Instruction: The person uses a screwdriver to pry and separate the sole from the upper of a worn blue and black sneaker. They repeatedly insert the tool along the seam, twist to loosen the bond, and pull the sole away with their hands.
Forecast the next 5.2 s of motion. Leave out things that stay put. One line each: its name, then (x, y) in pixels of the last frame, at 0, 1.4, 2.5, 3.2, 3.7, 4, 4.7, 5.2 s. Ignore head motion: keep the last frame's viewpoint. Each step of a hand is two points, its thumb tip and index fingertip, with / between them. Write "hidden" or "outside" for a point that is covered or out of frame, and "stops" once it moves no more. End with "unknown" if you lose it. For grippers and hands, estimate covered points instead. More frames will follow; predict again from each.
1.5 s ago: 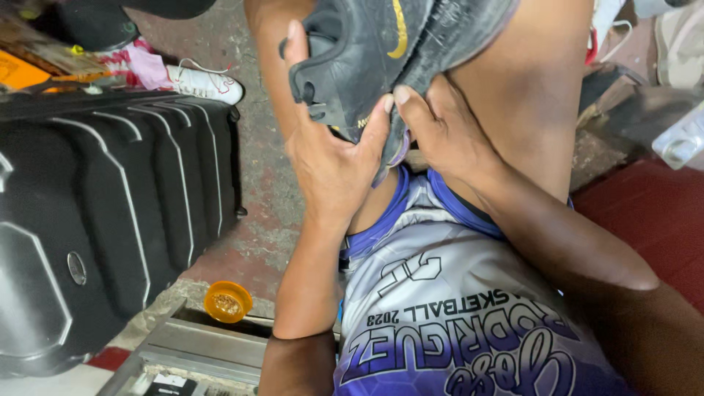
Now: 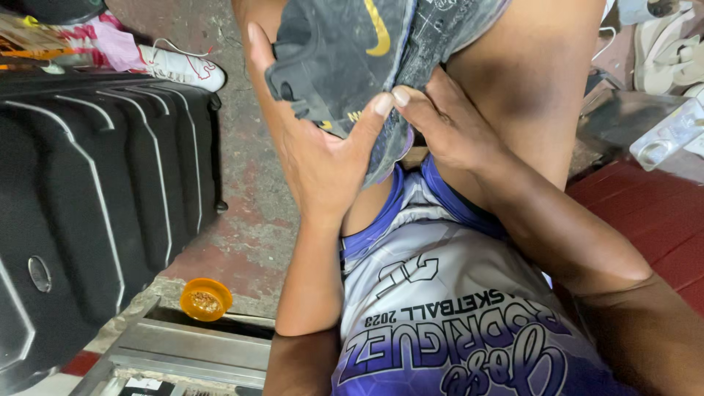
worn black and blue sneaker: (368, 55) (324, 25) outside (299, 21) (308, 30) (332, 69) (327, 66) (324, 58)
yellow and black screwdriver: hidden hidden (421, 42) (421, 42) (380, 69) (385, 75) (386, 81) (390, 91)
left hand: (392, 98)/(253, 42) (346, 23)/outside (303, 48)/(244, 43) (300, 24)/(233, 10) (323, 39)/(262, 30) (338, 81)/(289, 67) (340, 70)/(306, 73) (363, 62)/(348, 80)
right hand: (397, 95)/(388, 64) (377, 161)/(394, 35) (473, 149)/(477, 109) (527, 241)/(510, 220) (384, 81)/(394, 68) (388, 100)/(401, 78) (387, 96)/(395, 89) (392, 96)/(396, 94)

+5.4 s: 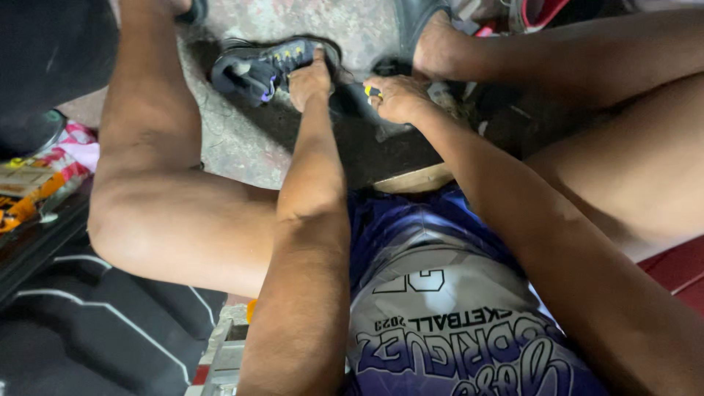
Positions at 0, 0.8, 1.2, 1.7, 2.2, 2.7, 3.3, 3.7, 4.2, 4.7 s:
yellow and black screwdriver: (366, 88) (378, 77) (374, 77) (370, 75) (374, 78) (368, 78) (372, 82) (372, 83) (378, 82) (368, 85)
left hand: (319, 47)/(302, 82) (330, 49)/(304, 75) (332, 51)/(304, 77) (336, 52)/(306, 76) (333, 58)/(304, 79) (332, 58)/(303, 81) (334, 58)/(304, 79) (337, 56)/(311, 80) (333, 60)/(304, 80) (335, 62)/(311, 84)
right hand: (372, 98)/(368, 81) (382, 87)/(377, 72) (387, 92)/(374, 75) (372, 90)/(368, 75) (385, 98)/(371, 74) (380, 93)/(369, 72) (384, 97)/(371, 79) (376, 93)/(370, 78) (390, 101)/(374, 76) (365, 92)/(364, 86)

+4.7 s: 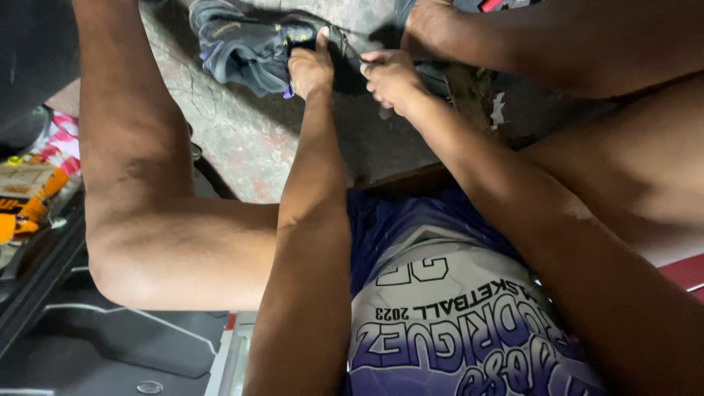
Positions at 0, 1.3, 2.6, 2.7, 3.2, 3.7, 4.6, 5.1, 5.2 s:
right hand: (363, 72)/(362, 64) (388, 77)/(368, 57) (392, 76)/(368, 52) (387, 75)/(364, 54) (364, 77)/(358, 54) (376, 81)/(361, 58) (392, 84)/(368, 56) (392, 74)/(366, 54) (384, 76)/(365, 56)

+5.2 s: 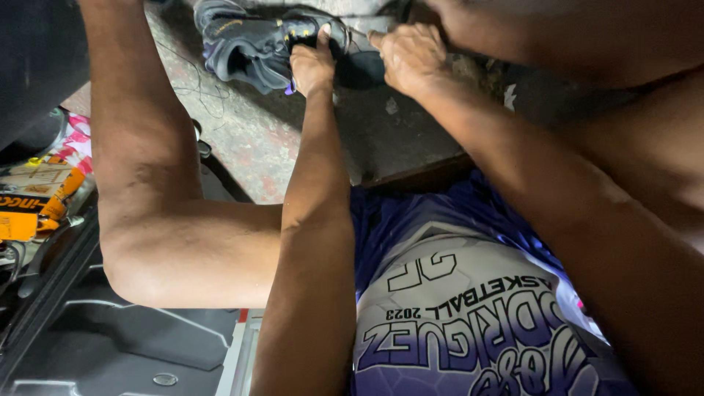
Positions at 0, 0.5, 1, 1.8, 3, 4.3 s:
worn black and blue sneaker: (272, 45) (272, 40) (268, 40) (265, 36) (259, 30) (264, 26)
yellow and black screwdriver: (378, 41) (379, 36) (367, 67) (374, 28) (367, 30) (378, 43)
left hand: (328, 29)/(303, 55) (328, 22)/(301, 47) (328, 16)/(305, 42) (328, 23)/(299, 46) (325, 7)/(295, 30) (328, 13)/(298, 37)
right hand: (392, 59)/(371, 38) (399, 50)/(368, 27) (359, 76)/(360, 47) (389, 40)/(368, 22) (374, 37)/(358, 5) (385, 57)/(374, 32)

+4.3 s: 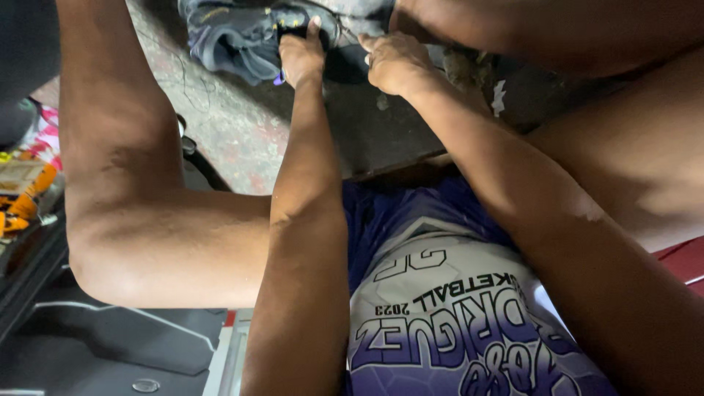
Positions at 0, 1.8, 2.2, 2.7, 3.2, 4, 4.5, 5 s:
worn black and blue sneaker: (255, 33) (244, 24) (254, 23) (329, 322) (366, 391) (372, 318) (375, 339) (374, 354)
yellow and black screwdriver: (366, 48) (366, 45) (332, 29) (378, 292) (398, 300) (414, 305) (386, 333) (362, 342)
left hand: (318, 21)/(289, 45) (287, 17)/outside (267, 38)/(206, 9) (381, 333)/(240, 316) outside (416, 333)/(281, 338) (372, 341)/(284, 301) (344, 352)/(269, 338)
right hand: (374, 61)/(362, 38) (355, 53)/(362, 58) (307, 34)/(311, 6) (335, 373)/(303, 242) (384, 394)/(338, 313) (337, 315)/(310, 253) (373, 362)/(379, 332) (360, 364)/(348, 345)

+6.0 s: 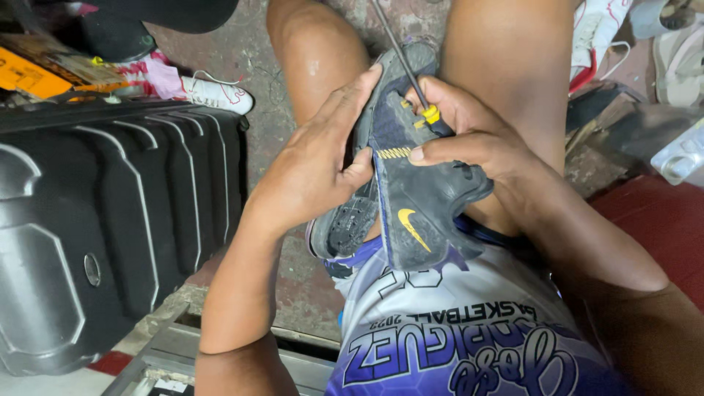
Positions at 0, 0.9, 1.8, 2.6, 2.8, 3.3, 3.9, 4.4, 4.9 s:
worn black and blue sneaker: (401, 163) (381, 138) (364, 145) (357, 130) (362, 129) (362, 125) (351, 120) (377, 137) (381, 144)
yellow and black screwdriver: (425, 103) (419, 106) (465, 122) (462, 132) (454, 144) (438, 184) (413, 179) (447, 133) (420, 182)
left hand: (369, 152)/(371, 57) (385, 191)/(347, 136) (354, 158)/(341, 137) (386, 162)/(352, 111) (397, 164)/(356, 110) (393, 164)/(360, 122) (374, 155)/(342, 114) (370, 167)/(362, 141) (362, 174)/(346, 121)
right hand: (417, 154)/(402, 107) (392, 147)/(402, 112) (459, 147)/(444, 120) (497, 171)/(469, 127) (488, 189)/(458, 136) (440, 214)/(423, 162) (416, 193)/(395, 149) (410, 157)/(440, 138) (389, 261)/(424, 165)

